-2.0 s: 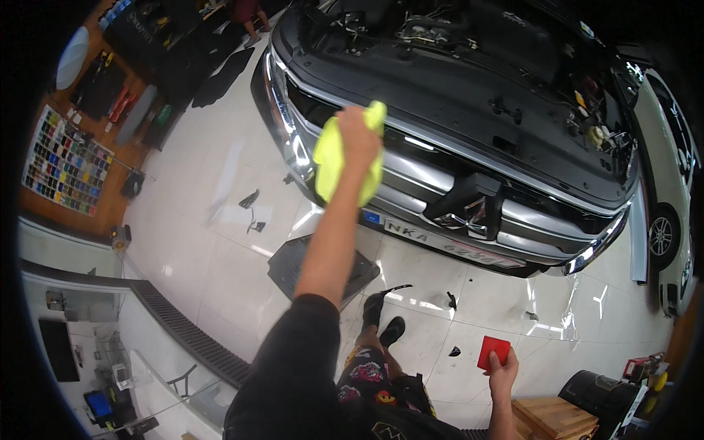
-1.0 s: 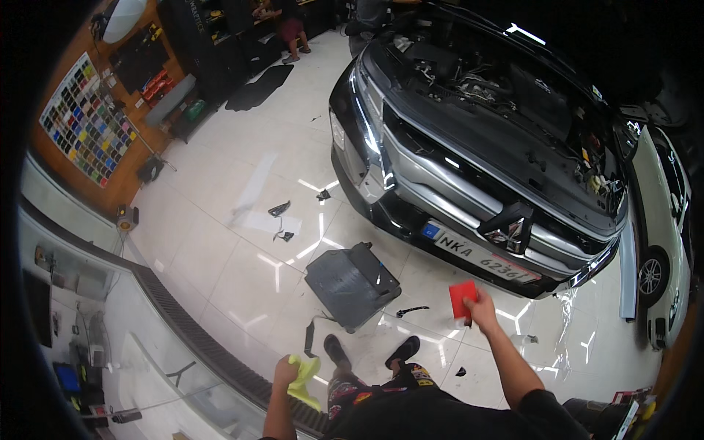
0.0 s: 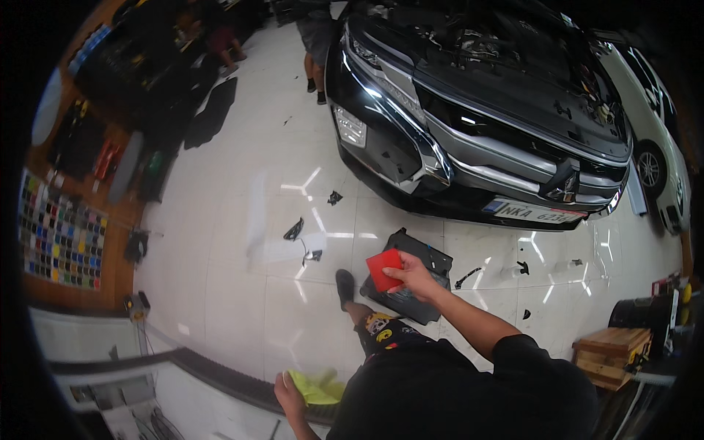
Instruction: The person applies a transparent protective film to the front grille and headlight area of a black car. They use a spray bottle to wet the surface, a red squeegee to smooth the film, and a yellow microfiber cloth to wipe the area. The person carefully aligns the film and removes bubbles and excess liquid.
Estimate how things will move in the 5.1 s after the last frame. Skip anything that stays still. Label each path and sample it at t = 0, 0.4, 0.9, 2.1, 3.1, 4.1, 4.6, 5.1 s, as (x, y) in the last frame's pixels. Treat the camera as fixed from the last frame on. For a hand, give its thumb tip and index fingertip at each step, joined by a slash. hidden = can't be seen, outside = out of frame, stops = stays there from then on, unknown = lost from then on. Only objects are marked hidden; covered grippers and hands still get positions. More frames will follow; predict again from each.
yellow microfiber cloth: (317, 387) (260, 220) outside (388, 29) stops
red squeegee: (385, 269) (368, 211) (420, 227) (429, 109) (424, 108) (429, 111) (429, 105) (357, 69)
left hand: (290, 372)/(294, 376) (251, 195)/(252, 194) outside (407, 71)/(408, 67) (408, 70)/(411, 67) stops
right hand: (386, 269)/(384, 259) (366, 209)/(369, 205) (422, 222)/(428, 222) (421, 122)/(423, 99) (418, 122)/(421, 98) (424, 125)/(429, 101) (428, 118)/(433, 97) (339, 68)/(349, 53)

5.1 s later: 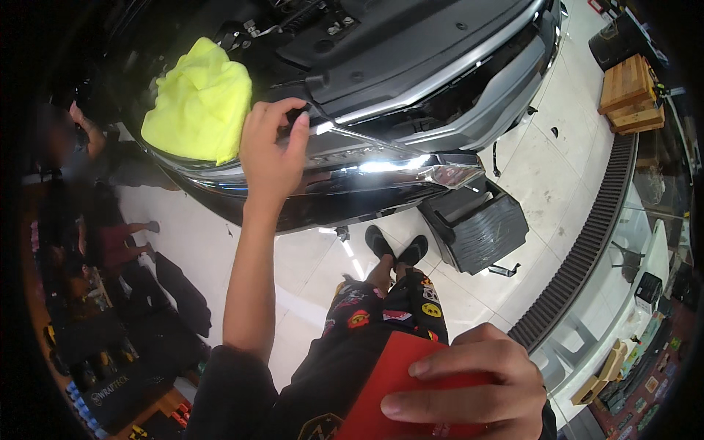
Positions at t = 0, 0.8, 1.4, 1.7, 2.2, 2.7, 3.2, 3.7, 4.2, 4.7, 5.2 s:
red squeegee: (412, 390) (546, 395) (510, 388) (404, 146) (390, 145) (407, 154) (391, 147) (397, 144) (394, 142) (383, 136) (384, 133)
left hand: (305, 120)/(301, 107) (319, 131)/(291, 103) (319, 113)/(301, 99) (302, 104)/(298, 109) (311, 110)/(308, 111) (313, 111)/(314, 109) (317, 114)/(317, 110) (319, 118)/(319, 113) (318, 116)/(317, 111) (325, 124)/(318, 111) (322, 128)/(312, 109)
right hand: (403, 426)/(394, 428) (493, 423)/(512, 420) (466, 404)/(475, 408) (402, 164)/(385, 143) (389, 165)/(367, 133) (408, 173)/(390, 139) (398, 171)/(372, 132) (393, 165)/(376, 135) (391, 163)/(375, 133) (378, 153)/(369, 126) (377, 145)/(373, 130)

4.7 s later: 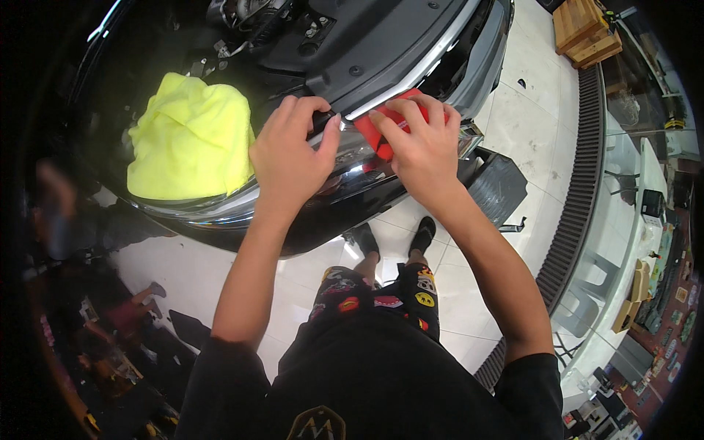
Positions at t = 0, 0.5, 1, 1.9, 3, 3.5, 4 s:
red squeegee: (392, 123) (394, 121) (417, 142) (383, 155) (344, 339) stops
left hand: (335, 123)/(325, 111) (332, 128)/(317, 111) (325, 111)/(318, 108) (329, 100)/(332, 86) (293, 122)/(285, 107) (208, 140)/(195, 116) (296, 127)/(259, 118)
right hand: (391, 141)/(378, 116) (389, 133)/(384, 119) (414, 127)/(408, 124) (385, 141)/(376, 148) (478, 241)/(482, 235) (448, 163)/(454, 158) (436, 171)/(438, 171)

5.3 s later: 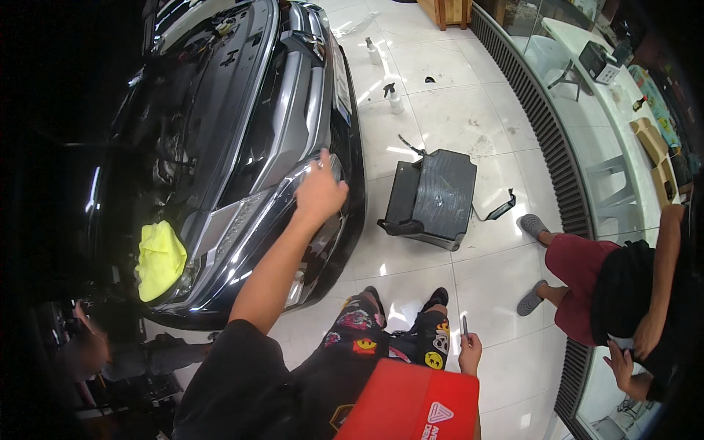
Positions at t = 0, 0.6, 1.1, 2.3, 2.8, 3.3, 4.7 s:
slim silver utility knife: (465, 329) (485, 339) (441, 298) (401, 277) (405, 277) (400, 270) (251, 217)
left hand: (342, 186)/(320, 151) (302, 162)/(271, 136) (299, 162)/(268, 141) (303, 159)/(272, 139) (301, 160)/(270, 140) (303, 173)/(278, 147) (257, 235)/(276, 250)
right hand: (464, 337)/(462, 337) (481, 350)/(478, 350) (440, 314)/(436, 314) (407, 298)/(402, 294) (409, 298)/(404, 294) (404, 290)/(399, 287) (272, 198)/(269, 175)

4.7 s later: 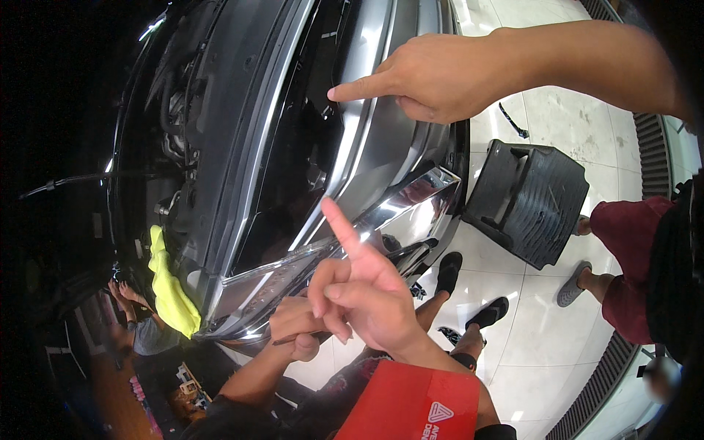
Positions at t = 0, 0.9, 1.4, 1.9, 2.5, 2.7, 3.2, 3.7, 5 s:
slim silver utility knife: (295, 338) hidden hidden (293, 338) (314, 309) (330, 360) (305, 418) (275, 341) (316, 280)
right hand: (335, 290)/(329, 206) (309, 276)/(326, 197) (308, 273)/(325, 192) (329, 267)/(334, 192) (435, 368)/(430, 342) (406, 395)/(402, 367) (333, 428)/(317, 411) (269, 360)/(272, 336) (308, 311)/(314, 295)

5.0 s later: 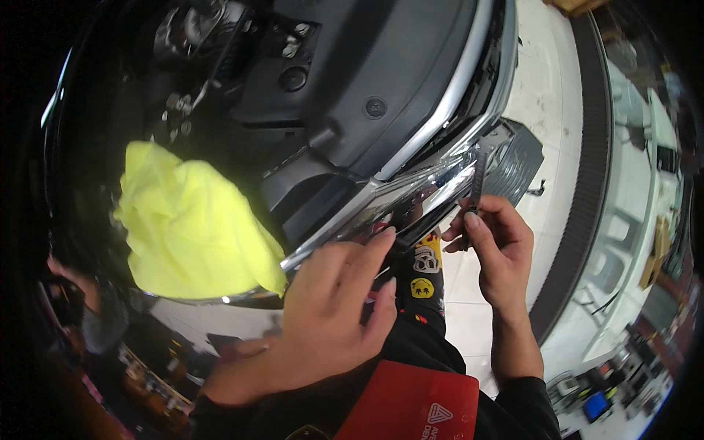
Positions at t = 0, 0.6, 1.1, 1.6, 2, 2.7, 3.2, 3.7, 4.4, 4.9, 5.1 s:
slim silver utility knife: (476, 189) (504, 155) (494, 161) (481, 139) (464, 138) (449, 71) (444, 74) (447, 81) (406, 200) (400, 199) (396, 188)
left hand: (385, 284)/(388, 226) (432, 233)/(394, 181) (432, 212)/(402, 166) (402, 233)/(387, 182) (406, 228)/(394, 178) (376, 221)/(386, 178) (369, 217)/(384, 183) (374, 217)/(378, 186) (374, 268)/(352, 261) (362, 247)/(351, 233) (360, 206)/(354, 189)
right hand: (470, 217)/(461, 204) (520, 176)/(508, 171) (515, 177)/(502, 175) (506, 153)/(492, 148) (502, 134)/(473, 132) (483, 88)/(458, 77) (478, 87)/(454, 74) (479, 92)/(455, 84) (395, 171)/(394, 171) (395, 168)/(394, 169) (405, 168)/(406, 167)

